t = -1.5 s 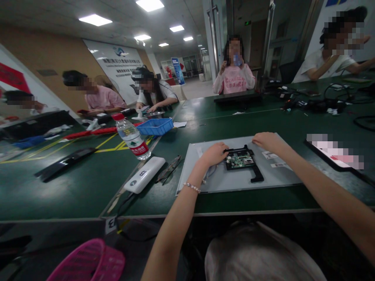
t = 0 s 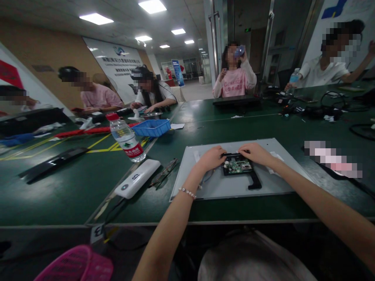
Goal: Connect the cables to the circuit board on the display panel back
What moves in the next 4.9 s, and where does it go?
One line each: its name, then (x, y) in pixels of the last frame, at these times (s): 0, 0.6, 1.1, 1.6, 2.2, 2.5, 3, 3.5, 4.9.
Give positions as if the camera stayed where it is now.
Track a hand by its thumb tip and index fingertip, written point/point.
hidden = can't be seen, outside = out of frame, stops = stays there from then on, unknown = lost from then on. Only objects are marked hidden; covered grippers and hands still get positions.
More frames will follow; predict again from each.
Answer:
left hand: (226, 157)/(228, 155) (226, 158)/(228, 155) (226, 157)/(229, 153) (235, 169)/(233, 147) (235, 174)/(234, 151) (235, 173)/(235, 151) (235, 174)/(235, 152) (235, 174)/(234, 151) (233, 171)/(231, 148)
right hand: (240, 152)/(237, 155) (243, 147)/(239, 148) (260, 149)/(256, 149) (257, 150)/(256, 152) (241, 151)/(239, 153) (241, 154)/(239, 155) (239, 153)/(237, 153) (240, 152)/(238, 153) (272, 155)/(268, 153)

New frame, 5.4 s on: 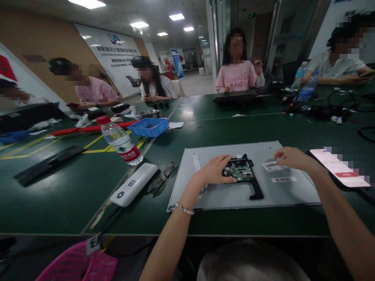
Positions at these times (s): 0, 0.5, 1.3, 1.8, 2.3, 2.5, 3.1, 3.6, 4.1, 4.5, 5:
long white tape strip: (196, 162) (196, 162) (196, 162) (196, 162) (196, 162) (196, 162) (198, 164) (199, 167) (199, 166) (197, 165) (210, 175)
short white tape strip: (279, 159) (280, 165) (273, 169) (257, 171) (257, 172) (257, 173) stops
left hand: (235, 182)/(233, 156) (236, 183)/(234, 159) (260, 195)/(253, 174) (261, 190)/(255, 175) (267, 189)/(259, 176) (267, 190)/(259, 176) (210, 162)/(211, 154) (196, 166)/(201, 160) (197, 166)/(199, 158) (197, 165)/(199, 154) (206, 169)/(205, 168)
right hand: (279, 162)/(275, 161) (283, 165)/(280, 165) (277, 173)/(273, 172) (259, 174)/(255, 170) (260, 175)/(255, 171) (260, 176)/(255, 174) (268, 171)/(261, 171) (265, 199)/(256, 197) (233, 223)/(220, 212) (228, 219)/(219, 203) (229, 213)/(220, 199)

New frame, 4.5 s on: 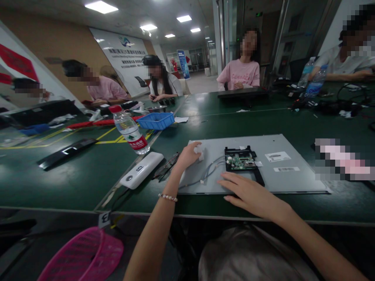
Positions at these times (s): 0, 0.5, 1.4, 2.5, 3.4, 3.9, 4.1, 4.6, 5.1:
long white tape strip: (200, 154) (211, 160) (211, 170) (214, 174) stops
short white tape strip: (258, 163) (258, 163) (258, 163) (258, 163) (258, 163) (260, 163) (271, 156) (278, 156) (285, 155)
left hand: (199, 154)/(201, 144) (207, 153)/(207, 154) (210, 164)/(205, 165) (212, 173)/(208, 172) (214, 175)/(208, 171) (214, 174)/(211, 167) stops
right hand: (227, 198)/(218, 184) (228, 194)/(220, 181) (219, 196)/(212, 183) (221, 198)/(212, 186) (260, 153)/(257, 155) (264, 163)/(264, 163) (274, 156)/(274, 157) (246, 151)/(243, 148) (246, 142)/(243, 143)

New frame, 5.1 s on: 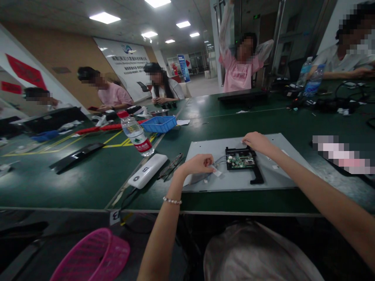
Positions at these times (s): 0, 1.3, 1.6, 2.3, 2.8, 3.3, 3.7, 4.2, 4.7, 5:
long white tape strip: (216, 171) (206, 148) (205, 150) (203, 155) hidden hidden hidden hidden hidden hidden
left hand: (215, 172)/(212, 167) (209, 147)/(209, 144) (224, 143)/(225, 141) (200, 156)/(205, 154) (215, 144)/(216, 138) (234, 169)/(234, 144) stops

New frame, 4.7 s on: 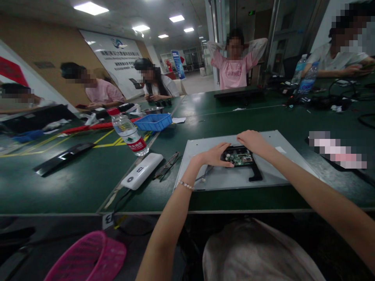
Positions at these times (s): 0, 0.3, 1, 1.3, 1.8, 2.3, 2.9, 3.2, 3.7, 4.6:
long white tape strip: hidden hidden hidden hidden hidden (205, 153) (204, 156) (210, 157) (212, 161) (217, 166)
right hand: (240, 139)/(240, 142) (239, 144)/(240, 146) (242, 144)/(240, 147) (243, 141)/(244, 144) (240, 144)/(240, 144) (243, 146)/(242, 148) (243, 146)/(240, 148) (242, 145)/(240, 147) (225, 172)/(216, 165) (236, 158)/(229, 155)

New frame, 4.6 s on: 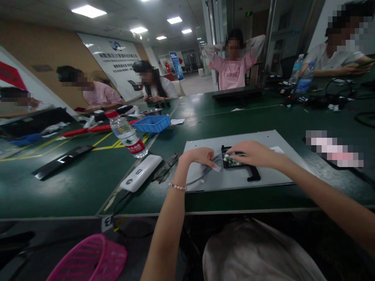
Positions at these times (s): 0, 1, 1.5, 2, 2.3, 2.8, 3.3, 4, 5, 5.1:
long white tape strip: (215, 167) hidden hidden (209, 163) stops
short white tape strip: (278, 149) (269, 151) (263, 154) (257, 161) (257, 161) (257, 160) (256, 160) (254, 158) hidden hidden
left hand: (215, 168)/(211, 162) (236, 156)/(240, 153) (241, 158)/(247, 156) (255, 165)/(258, 160) (254, 168)/(257, 162) (254, 168)/(257, 162) (254, 165)/(257, 157) (209, 152)/(209, 148) (224, 140)/(224, 139) (228, 140)/(228, 139)
right hand: (234, 158)/(228, 156) (272, 153)/(269, 153) (266, 152)/(263, 152) (257, 159)/(256, 159) (257, 159)/(256, 159) (256, 158)/(255, 158) (256, 158)/(254, 157) (256, 160)/(255, 159) (239, 146)/(237, 146) (239, 144)/(237, 145)

